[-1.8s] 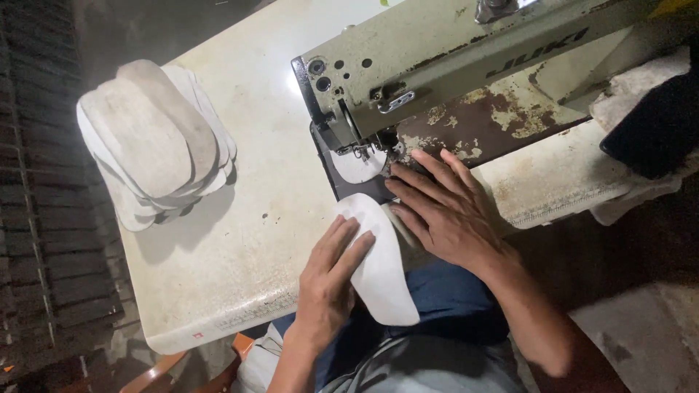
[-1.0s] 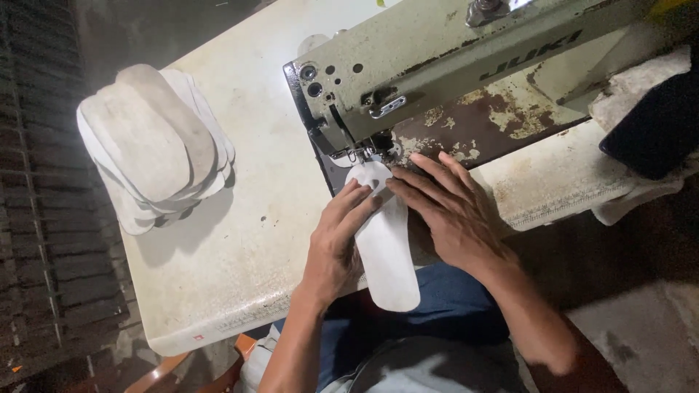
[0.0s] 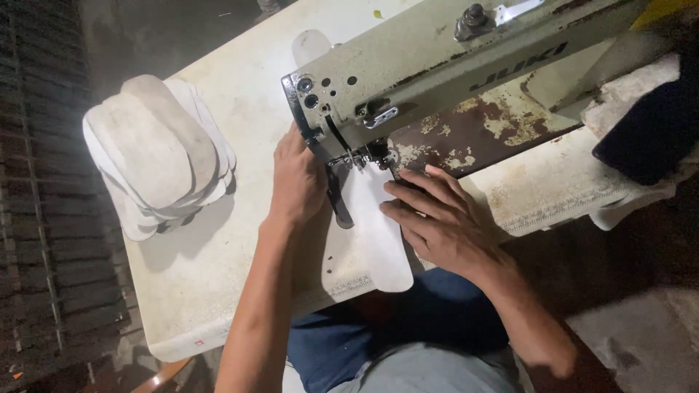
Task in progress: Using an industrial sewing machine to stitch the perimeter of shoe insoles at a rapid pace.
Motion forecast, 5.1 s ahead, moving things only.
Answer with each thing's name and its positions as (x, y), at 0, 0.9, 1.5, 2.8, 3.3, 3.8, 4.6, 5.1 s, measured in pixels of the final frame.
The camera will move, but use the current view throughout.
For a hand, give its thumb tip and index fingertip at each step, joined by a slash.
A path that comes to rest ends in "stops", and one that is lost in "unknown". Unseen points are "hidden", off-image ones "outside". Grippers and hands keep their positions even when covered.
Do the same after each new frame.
white shoe insole: (311, 50) (258, 139) (183, 135) stops
white shoe insole: (378, 224) (365, 207) (361, 199) (353, 167) (349, 158) (347, 149) (361, 168) (315, 51)
white shoe insole: hidden hidden hidden hidden hidden (317, 270) (394, 275) (390, 252)
left hand: (326, 149)/(332, 127) (260, 168)/(253, 162) (73, 299)/(50, 297) unknown
right hand: (399, 218)/(384, 206) (390, 230)/(381, 220) (394, 229)/(384, 218) (389, 224)/(388, 201) (391, 220)/(389, 191) (394, 217)/(386, 191) (406, 211)/(389, 192) (413, 208)/(389, 191)

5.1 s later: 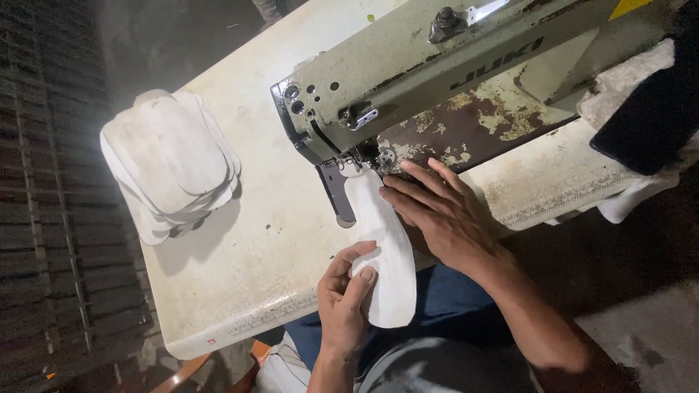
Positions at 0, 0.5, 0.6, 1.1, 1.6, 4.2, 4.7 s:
white shoe insole: (348, 164) (348, 164) (348, 164) (311, 52) (251, 126) (170, 136) (170, 136)
white shoe insole: (384, 249) (382, 237) (376, 234) (373, 221) (366, 216) (342, 161) (342, 154)
left hand: (370, 270)/(372, 250) (365, 255)/(367, 233) (326, 229)/(330, 213) (292, 127)/(296, 115) (265, 158)/(238, 143) unknown
right hand: (406, 206)/(381, 189) (402, 228)/(376, 214) (411, 224)/(374, 214) (403, 223)/(377, 213) (398, 225)/(376, 219) (396, 208)/(379, 198) (399, 210)/(380, 195)

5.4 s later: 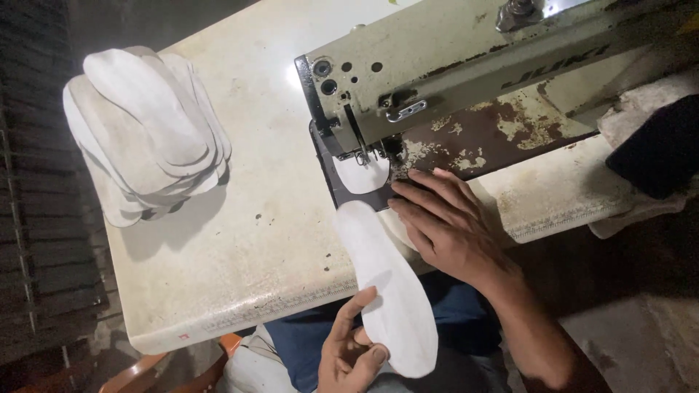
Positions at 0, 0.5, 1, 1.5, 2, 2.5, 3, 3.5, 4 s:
white shoe insole: (358, 166) (354, 163) (319, 37) (319, 37) (319, 37) (324, 26) (276, 114) (149, 89) (140, 118)
white shoe insole: (389, 288) (391, 265) (390, 249) (388, 238) (388, 233) (385, 219) (378, 212) (374, 207) (376, 198)
left hand: (383, 343)/(370, 292) (377, 314)/(372, 268) (374, 294)/(369, 249) (373, 283)/(366, 239) (357, 248)/(356, 218) (310, 143)/(318, 127) (266, 142)/(256, 140) (155, 133)/(154, 138) (69, 343)/(32, 355)
right hand: (403, 215)/(390, 201) (412, 218)/(390, 201) (413, 223)/(389, 200) (403, 245)/(389, 202) (419, 224)/(385, 214) (407, 233)/(387, 211) (409, 231)/(389, 215) (413, 226)/(387, 208) (420, 218)/(390, 209)

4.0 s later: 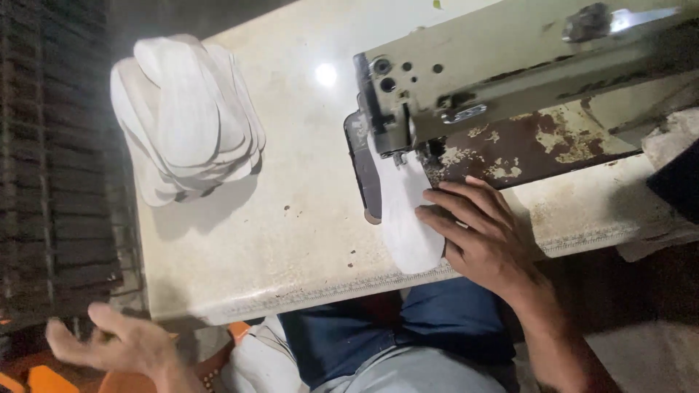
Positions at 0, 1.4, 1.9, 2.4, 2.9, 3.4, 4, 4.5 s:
white shoe insole: (406, 199) (401, 180) (395, 174) (396, 174) (396, 170) (396, 167) stops
white shoe insole: hidden hidden hidden (147, 314) (324, 261) (325, 260) (323, 222) (339, 239)
right hand: (448, 222)/(420, 211) (445, 216)/(416, 205) (434, 215)/(410, 204) (433, 218)/(416, 201) (428, 218)/(416, 195) (427, 218)/(418, 193) stops

